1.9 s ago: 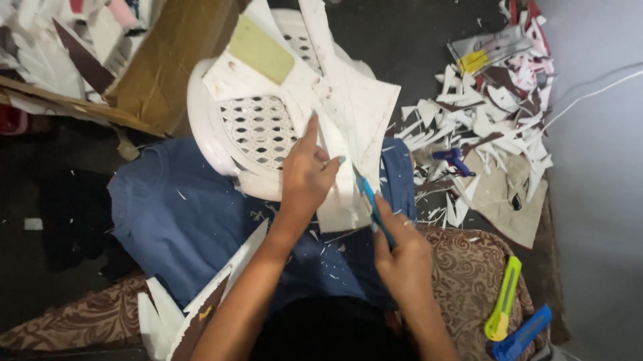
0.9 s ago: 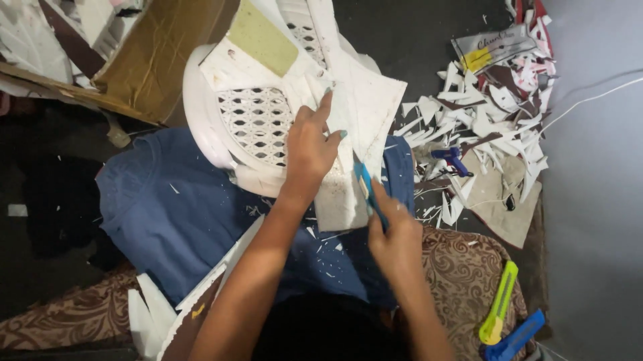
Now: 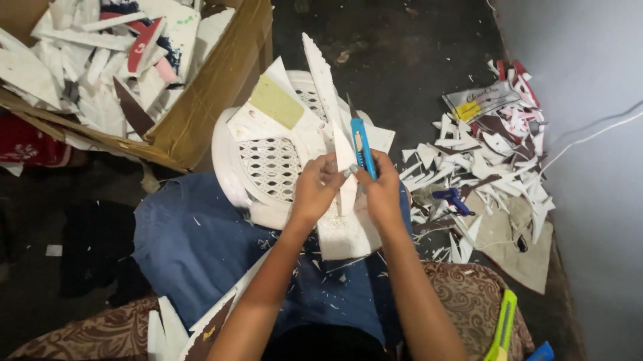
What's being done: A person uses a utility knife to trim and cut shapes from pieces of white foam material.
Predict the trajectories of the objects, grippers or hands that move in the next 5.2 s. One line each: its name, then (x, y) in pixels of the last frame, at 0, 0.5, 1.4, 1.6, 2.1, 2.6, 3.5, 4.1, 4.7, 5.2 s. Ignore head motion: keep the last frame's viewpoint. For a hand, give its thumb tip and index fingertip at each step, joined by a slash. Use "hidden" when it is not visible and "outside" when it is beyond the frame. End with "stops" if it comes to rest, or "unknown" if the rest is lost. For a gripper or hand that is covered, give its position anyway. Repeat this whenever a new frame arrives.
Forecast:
light blue utility knife: (362, 146) (372, 151) (382, 188) (376, 206) (378, 225) (377, 228) (376, 235) stops
small tapered white foam piece: (344, 160) (349, 165) (331, 155) (325, 156) (328, 172) (328, 179) (329, 182) (332, 182) stops
left hand: (348, 173)/(335, 156) (353, 178)/(349, 163) (340, 171)/(333, 160) (333, 171)/(326, 161) (342, 186)/(335, 188) (344, 188)/(335, 181) (340, 189)/(338, 179) (348, 186)/(343, 180) (349, 189)/(349, 186) (348, 191)/(346, 185)
right hand: (355, 167)/(361, 152) (364, 173)/(373, 157) (381, 211)/(385, 181) (378, 227)/(376, 201) (387, 243)/(383, 219) (388, 248)/(380, 222) (383, 259)/(386, 228) (384, 252)/(382, 227) stops

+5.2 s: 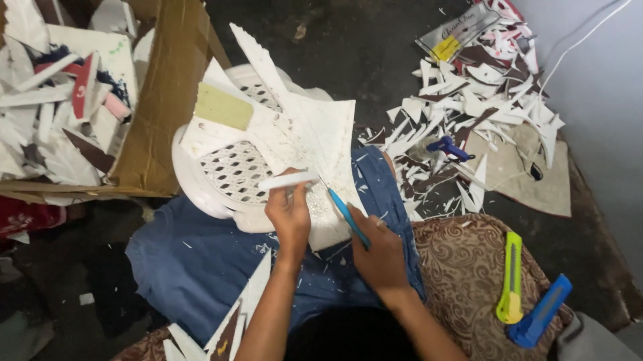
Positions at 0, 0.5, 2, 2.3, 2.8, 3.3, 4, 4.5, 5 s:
light blue utility knife: (346, 215) (348, 206) (327, 224) (322, 226) (316, 235) (328, 224) (319, 221) (318, 223) (315, 228)
small tapered white foam piece: (289, 179) (274, 166) (278, 178) (278, 176) (276, 173) (279, 174) (276, 174) (283, 171) (282, 169)
left hand: (306, 179)/(302, 173) (301, 171)/(279, 156) (287, 173)/(292, 165) (286, 173)/(290, 162) (277, 176)/(293, 162) (290, 172)/(294, 163) (286, 170)/(292, 161) (287, 172)/(299, 160) (287, 170)/(301, 160)
right hand: (359, 232)/(351, 209) (356, 223)/(352, 193) (335, 234)/(322, 201) (330, 235)/(313, 205) (325, 246)/(314, 208) (337, 235)/(326, 198) (327, 233)/(315, 198) (323, 233)/(311, 198) (320, 242)/(309, 202)

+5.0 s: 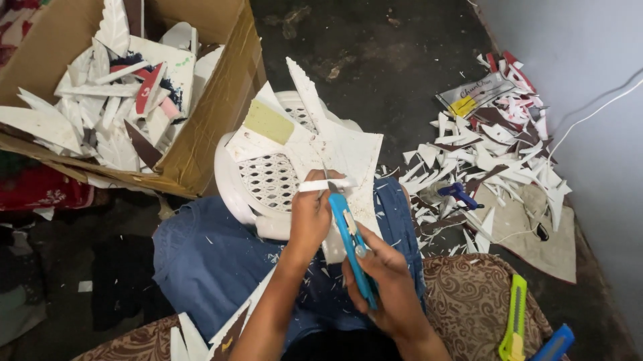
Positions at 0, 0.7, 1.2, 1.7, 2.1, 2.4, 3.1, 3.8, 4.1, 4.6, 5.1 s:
light blue utility knife: (351, 239) (369, 213) (378, 159) (370, 149) (372, 158) (357, 179) (368, 163) (376, 169) (374, 193) (351, 182) (353, 171)
small tapered white foam piece: (325, 185) (333, 177) (333, 182) (339, 187) (332, 178) (330, 172) (328, 173) (333, 184) (330, 183) (334, 189) (334, 184)
left hand: (329, 186)/(343, 179) (344, 183)/(341, 173) (333, 171)/(345, 165) (333, 177)/(348, 176) (327, 167)/(340, 166) (323, 163)/(333, 162) (324, 164)/(331, 160) (324, 174)/(321, 168) (324, 173)/(314, 161) (327, 179)/(314, 159) (326, 180)/(313, 160)
right hand: (356, 249)/(347, 216) (376, 221)/(367, 198) (369, 179)/(358, 164) (357, 165)/(350, 167) (358, 183)/(355, 177) (352, 204)/(342, 194) (353, 184)/(350, 180) (372, 187)/(362, 179) (379, 209)/(388, 178) (360, 199)/(353, 177) (362, 186)/(357, 163)

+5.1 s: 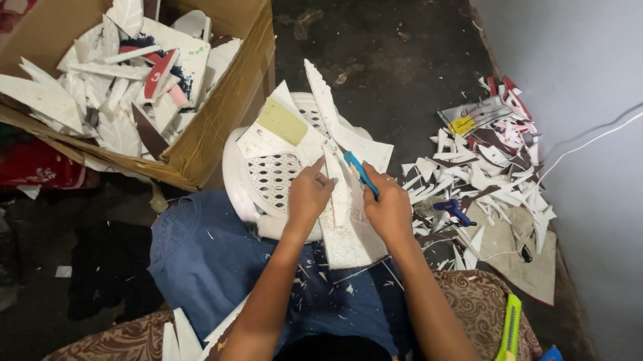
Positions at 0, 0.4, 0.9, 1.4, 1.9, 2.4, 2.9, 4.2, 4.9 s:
light blue utility knife: (361, 173) (352, 171) (349, 170) (345, 164) (344, 166) (351, 172) (355, 174) (349, 169) (345, 170)
left hand: (331, 180)/(319, 159) (330, 174)/(320, 155) (326, 170)/(317, 151) stops
right hand: (368, 189)/(364, 166) (360, 187)/(351, 168) (357, 185)/(348, 167) (354, 178)/(344, 161) (355, 181)/(344, 164) (362, 189)/(351, 171) (366, 190)/(355, 174) (362, 182)/(352, 164) (360, 184)/(348, 165)

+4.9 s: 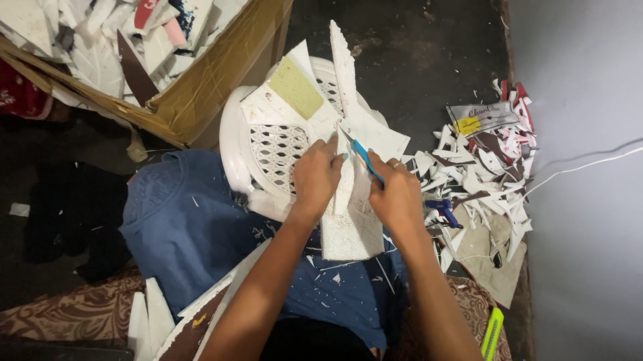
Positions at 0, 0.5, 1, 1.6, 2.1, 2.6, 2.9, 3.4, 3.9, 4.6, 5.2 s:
light blue utility knife: (366, 160) (365, 162) (370, 171) (369, 199) (406, 186) (425, 166) (425, 161) (426, 182) (411, 207) (378, 177) (374, 172)
small tapered white foam piece: (345, 172) (344, 173) (345, 174) (344, 173) (358, 164) (383, 173) (386, 181) (375, 188) (363, 179) (349, 177) (348, 179)
left hand: (339, 157)/(334, 135) (339, 156)/(334, 134) (340, 157)/(335, 135) (341, 155)/(333, 134) (368, 180)/(343, 140) (381, 201)/(373, 159) (387, 208)/(379, 167) (376, 183)/(361, 178) (362, 165)/(354, 154) (344, 161)/(341, 139) (344, 165)/(341, 141)
right hand: (379, 178)/(370, 155) (376, 177)/(367, 157) (380, 188)/(371, 166) (374, 222)/(369, 199) (401, 210)/(414, 179) (405, 183)/(416, 170) (398, 179)/(420, 163) (420, 194)/(420, 177) (413, 222)/(419, 196) (383, 196)/(382, 170) (379, 188)/(376, 166)

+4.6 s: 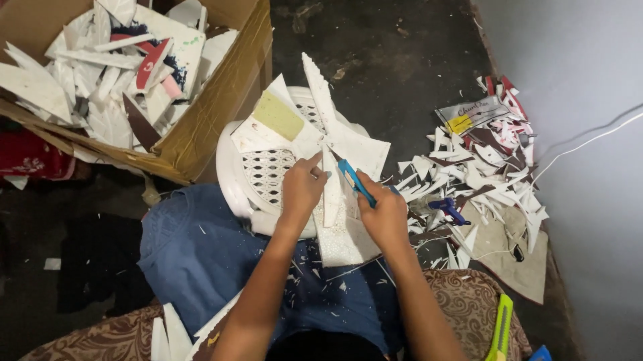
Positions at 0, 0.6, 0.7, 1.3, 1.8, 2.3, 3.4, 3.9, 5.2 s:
light blue utility knife: (355, 182) (350, 178) (350, 178) (347, 182) (349, 188) (353, 203) (355, 203) (351, 212) (352, 237)
left hand: (324, 173)/(318, 153) (323, 176)/(319, 156) (323, 177)/(319, 156) (319, 176)/(318, 153) (318, 175)/(317, 154) (319, 177)/(319, 155) (319, 162)/(311, 140) (318, 162)/(310, 138) (332, 166)/(319, 140)
right hand: (362, 198)/(357, 175) (357, 191)/(352, 172) (355, 193)/(350, 172) (353, 198)/(348, 178) (357, 205)/(352, 183) (361, 221)/(357, 196) (363, 221)/(355, 199) (358, 227)/(354, 204) (359, 255)/(358, 229)

